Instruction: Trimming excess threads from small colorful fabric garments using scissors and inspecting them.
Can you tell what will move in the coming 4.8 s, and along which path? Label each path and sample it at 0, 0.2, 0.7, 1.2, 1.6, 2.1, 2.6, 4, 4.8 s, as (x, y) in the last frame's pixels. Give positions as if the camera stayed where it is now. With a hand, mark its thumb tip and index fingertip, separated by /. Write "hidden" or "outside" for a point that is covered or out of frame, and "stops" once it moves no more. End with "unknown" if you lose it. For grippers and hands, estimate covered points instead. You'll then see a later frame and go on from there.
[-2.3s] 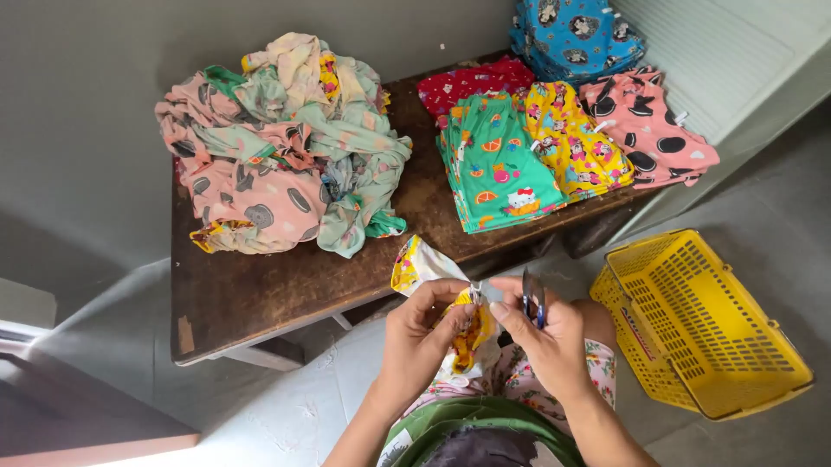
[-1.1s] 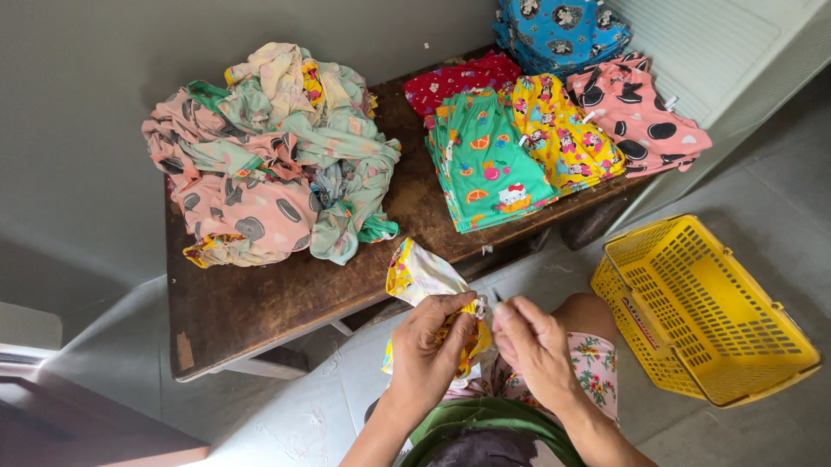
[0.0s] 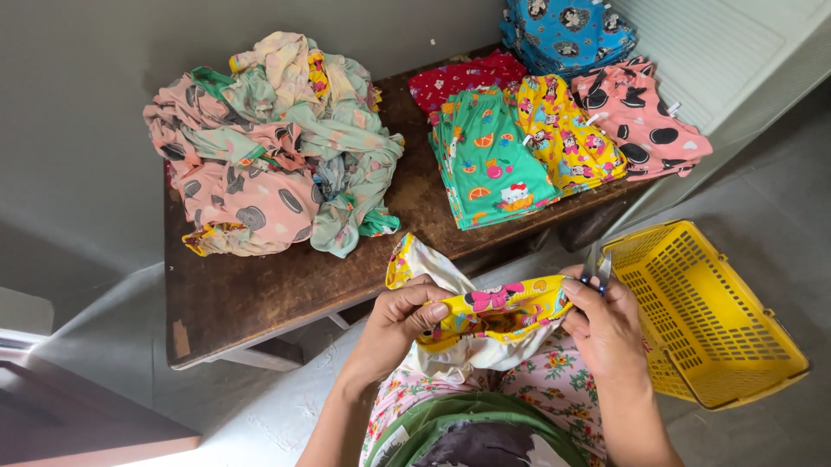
yellow printed shorts with white inside: (483, 324) (484, 324) (467, 328) (453, 315) (461, 313) (472, 322) (472, 315) (473, 330) (464, 316)
dark thread snips: (597, 269) (609, 268) (555, 291) (545, 288) (553, 271) (532, 282) (577, 269) (543, 291) (596, 278)
left hand: (447, 306)/(461, 306) (443, 305)/(455, 307) (445, 291)/(457, 292) (411, 271)/(422, 268) (420, 266)/(431, 263) (488, 315)/(486, 304) (452, 314)/(456, 326) (461, 304)/(474, 306) (421, 278)/(428, 269)
right hand: (568, 287)/(564, 280) (580, 279)/(578, 275) (522, 313)/(523, 295) (528, 301)/(535, 311) (540, 287)/(542, 298) (515, 295)/(512, 297) (549, 275)/(541, 264) (527, 315)/(511, 316) (575, 291)/(561, 279)

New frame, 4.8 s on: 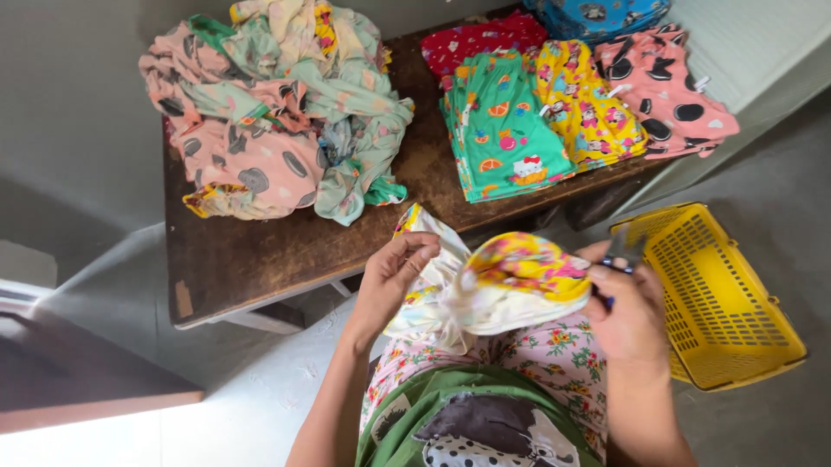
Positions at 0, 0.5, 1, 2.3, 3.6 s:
yellow printed shorts with white inside: (474, 292) (478, 297) (475, 321) (478, 313) (465, 314)
dark thread snips: (618, 259) (662, 289) (623, 323) (542, 256) (491, 286)
left hand: (431, 251)/(439, 242) (385, 267)/(385, 263) (408, 248)/(407, 249) (438, 318)/(440, 312) (458, 280)/(465, 273)
right hand: (594, 272)/(579, 259) (637, 314)/(628, 298) (594, 327)/(587, 343) (521, 272)/(518, 266) (484, 297)/(493, 318)

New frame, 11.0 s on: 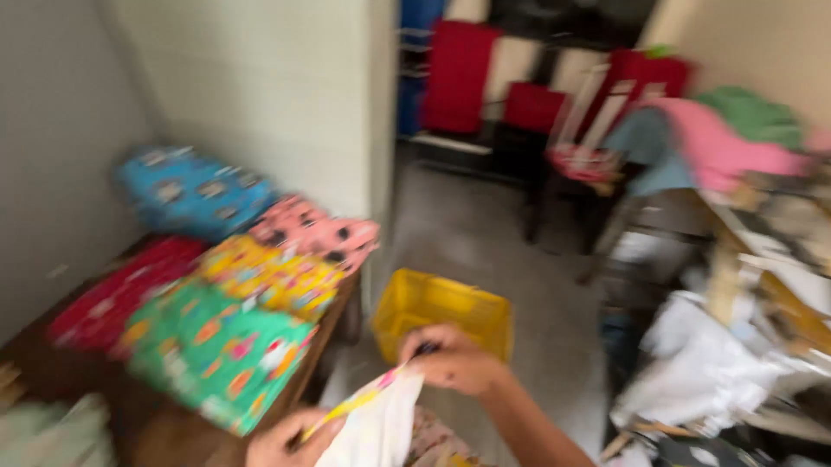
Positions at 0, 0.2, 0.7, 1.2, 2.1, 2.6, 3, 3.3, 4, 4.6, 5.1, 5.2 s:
yellow printed shorts with white inside: (379, 425) (351, 452) outside outside outside outside outside outside outside outside stops
dark thread snips: (426, 348) (407, 340) (405, 378) (375, 431) outside outside outside outside outside outside outside outside
left hand: (337, 421)/(332, 425) (296, 439)/(297, 435) outside outside outside outside outside outside outside outside outside outside
right hand: (409, 364)/(405, 365) (388, 364)/(387, 360) (385, 430)/(380, 412) (374, 461)/(369, 459) outside outside outside outside outside outside outside outside

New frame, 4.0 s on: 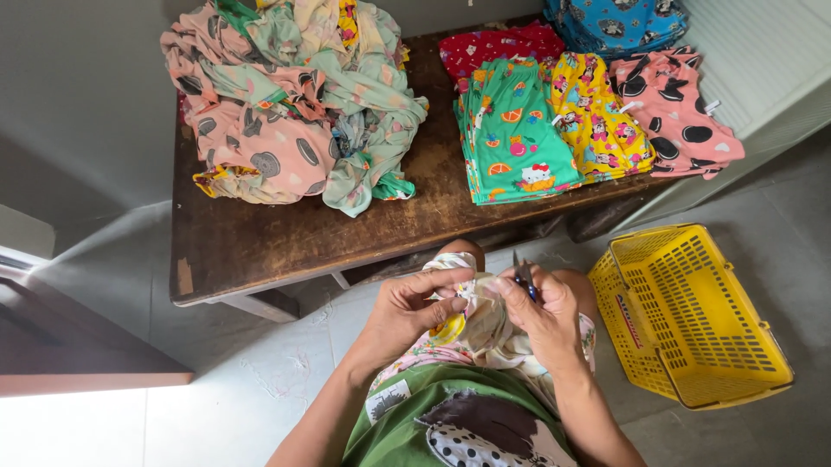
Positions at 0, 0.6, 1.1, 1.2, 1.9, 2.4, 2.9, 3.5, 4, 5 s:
yellow printed shorts with white inside: (480, 324) (467, 323) (466, 328) (466, 328) (461, 327) (464, 327) (464, 326) (460, 306) (468, 334) (462, 330)
dark thread snips: (525, 278) (502, 303) (505, 299) (506, 299) (486, 301) (485, 304) (484, 305) (499, 318) (537, 292) (504, 323)
left hand: (470, 307)/(469, 269) (465, 305)/(467, 264) (467, 317)/(470, 275) (466, 315)/(466, 274) (461, 309)/(462, 267) (468, 313)/(470, 273) (467, 316)/(471, 275) (453, 296)/(457, 258) (457, 310)/(454, 312) (467, 304)/(472, 304)
right hand: (497, 280)/(495, 285) (479, 309)/(485, 302) (485, 299)/(483, 303) (485, 299)/(484, 304) (475, 313)/(477, 315) (477, 315)/(478, 313) (477, 314)/(480, 322) (458, 330)/(484, 316) (513, 304)/(503, 309) (483, 305)/(487, 315)

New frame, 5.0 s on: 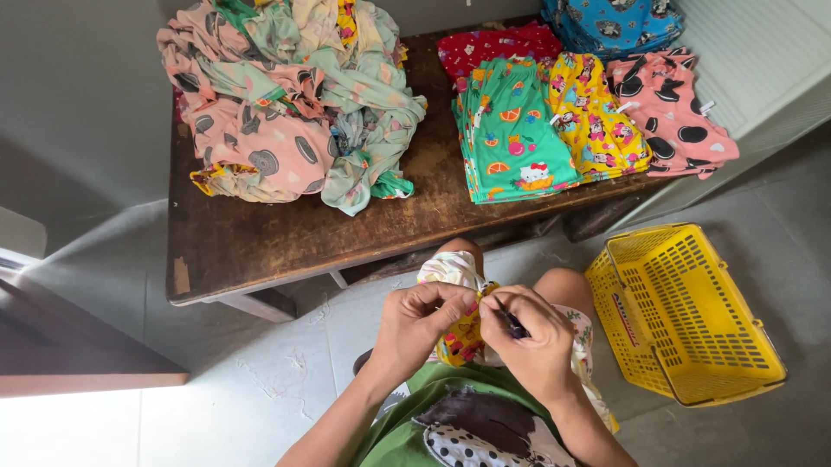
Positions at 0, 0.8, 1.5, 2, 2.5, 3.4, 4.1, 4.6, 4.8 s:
dark thread snips: (508, 319) (507, 312) (513, 309) (519, 298) (492, 318) (510, 307) (518, 302) (490, 306) (488, 305)
left hand: (470, 301)/(474, 302) (474, 303)/(480, 300) (467, 297)/(471, 301) (470, 300)/(473, 305) (449, 287)/(453, 290) (451, 300)/(458, 300) (460, 298)/(463, 302) (458, 296)/(463, 295) (459, 299)/(465, 295)
right hand: (486, 301)/(490, 312) (486, 304)/(490, 305) (484, 307)/(489, 305) (493, 307)/(490, 313) (480, 330)/(480, 308) (495, 315)/(496, 312) (507, 305)/(497, 298) (480, 314)/(476, 311) (482, 313)/(477, 310)

